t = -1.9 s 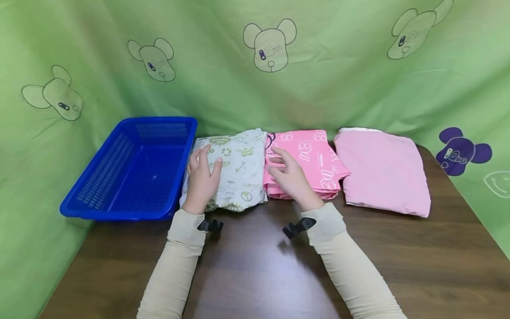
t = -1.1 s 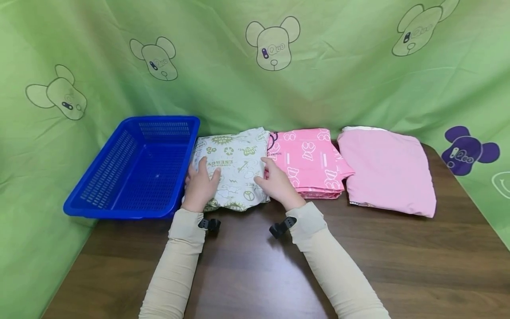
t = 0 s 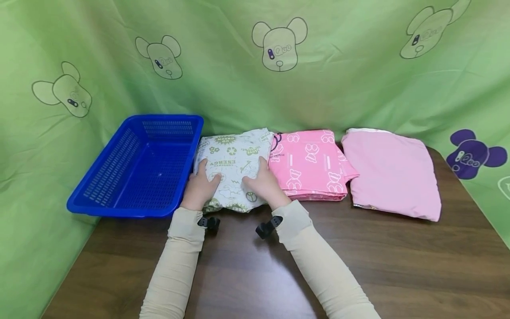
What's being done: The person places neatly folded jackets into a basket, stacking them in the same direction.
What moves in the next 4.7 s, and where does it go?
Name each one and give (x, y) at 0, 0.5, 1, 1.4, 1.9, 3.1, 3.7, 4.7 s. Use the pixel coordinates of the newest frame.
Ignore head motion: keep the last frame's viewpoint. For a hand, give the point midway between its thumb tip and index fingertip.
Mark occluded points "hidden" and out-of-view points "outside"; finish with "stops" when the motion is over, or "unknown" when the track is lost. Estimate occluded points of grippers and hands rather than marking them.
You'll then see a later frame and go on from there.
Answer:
left hand: (225, 166) (225, 166) (225, 165) (224, 164) (225, 164) (228, 160) (228, 160) (231, 155)

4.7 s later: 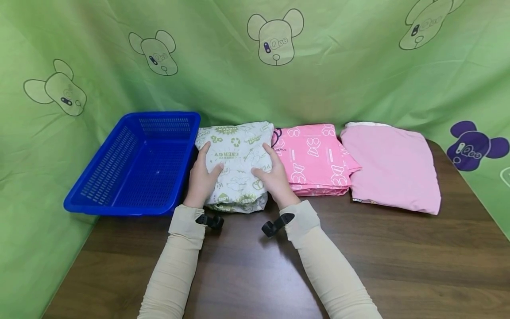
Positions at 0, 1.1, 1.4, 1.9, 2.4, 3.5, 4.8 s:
white folded jacket with green print: (234, 164) (234, 153) (223, 153) (184, 153) (146, 144) (140, 155) (140, 168)
left hand: (229, 151) (226, 142) (213, 144) (175, 143) (134, 138) (128, 146) (139, 165)
right hand: (272, 155) (279, 141) (271, 141) (237, 139) (202, 134) (183, 149) (190, 175)

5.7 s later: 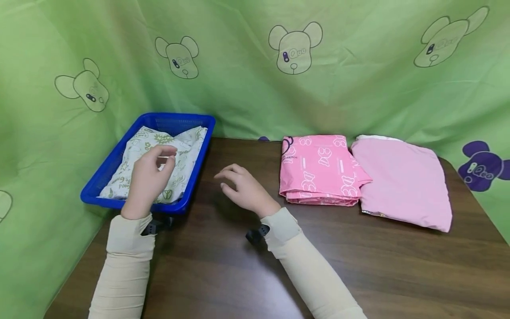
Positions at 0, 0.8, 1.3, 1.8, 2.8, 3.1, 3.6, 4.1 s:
bright pink patterned folded jacket: (320, 168) (320, 168) (320, 168) (320, 168) (320, 168) (314, 167) (307, 169) (302, 169)
left hand: (188, 153) (247, 147) (267, 149) (276, 157) (292, 171) (294, 172) (288, 169) (286, 169)
right hand: (232, 181) (274, 179) (305, 166) (337, 155) (359, 162) (355, 162) (338, 164) (334, 164)

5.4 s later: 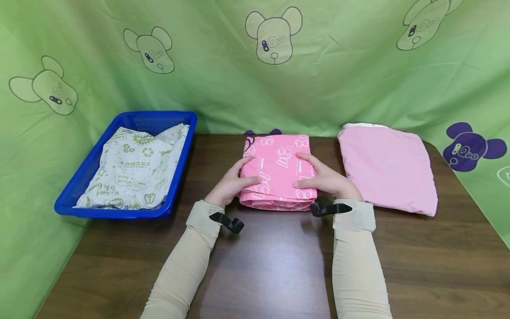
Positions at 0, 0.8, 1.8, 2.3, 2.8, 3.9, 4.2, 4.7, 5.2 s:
bright pink patterned folded jacket: (277, 170) (276, 164) (269, 149) (260, 143) (246, 138) (198, 136) (179, 134) (156, 139) (142, 145)
left hand: (270, 167) (268, 164) (259, 152) (248, 146) (234, 141) (180, 136) (160, 135) (133, 142) (117, 149)
right hand: (309, 169) (308, 164) (306, 154) (298, 149) (285, 148) (244, 148) (227, 146) (200, 149) (184, 154)

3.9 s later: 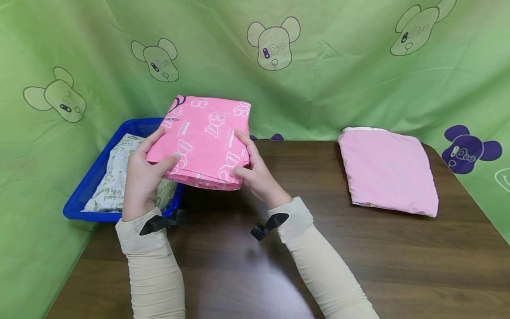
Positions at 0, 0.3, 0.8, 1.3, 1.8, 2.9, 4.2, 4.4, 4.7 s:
bright pink patterned folded jacket: (203, 141) (186, 139) (163, 144) (150, 150) (140, 159) (137, 166) stops
left hand: (185, 141) (166, 140) (140, 147) (125, 154) (115, 161) (109, 161) (144, 142) (160, 138) (179, 136)
right hand: (247, 152) (231, 150) (205, 154) (189, 159) (182, 166) (183, 188) (218, 178) (236, 168) (259, 159)

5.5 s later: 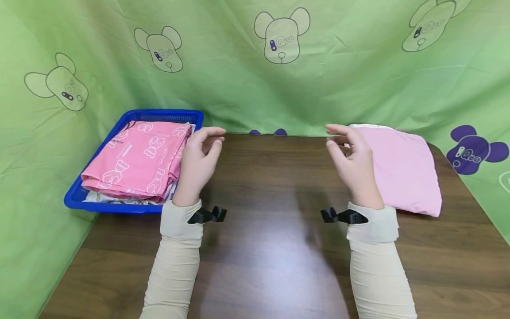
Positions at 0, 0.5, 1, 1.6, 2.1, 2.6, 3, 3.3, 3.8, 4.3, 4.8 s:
plain light pink folded jacket: (393, 169) (393, 169) (393, 169) (393, 169) (393, 169) (387, 166) (381, 168) (369, 171) (352, 175) (335, 178) (326, 175)
left hand: (236, 136) (285, 152) (319, 159) (356, 173) (364, 177) (364, 176) (360, 179) (352, 179) (336, 175) (322, 172) (308, 168)
right hand: (342, 134) (385, 130) (407, 142) (431, 160) (436, 169) (430, 174) (422, 173) (414, 171) (396, 170) (378, 168) (362, 169)

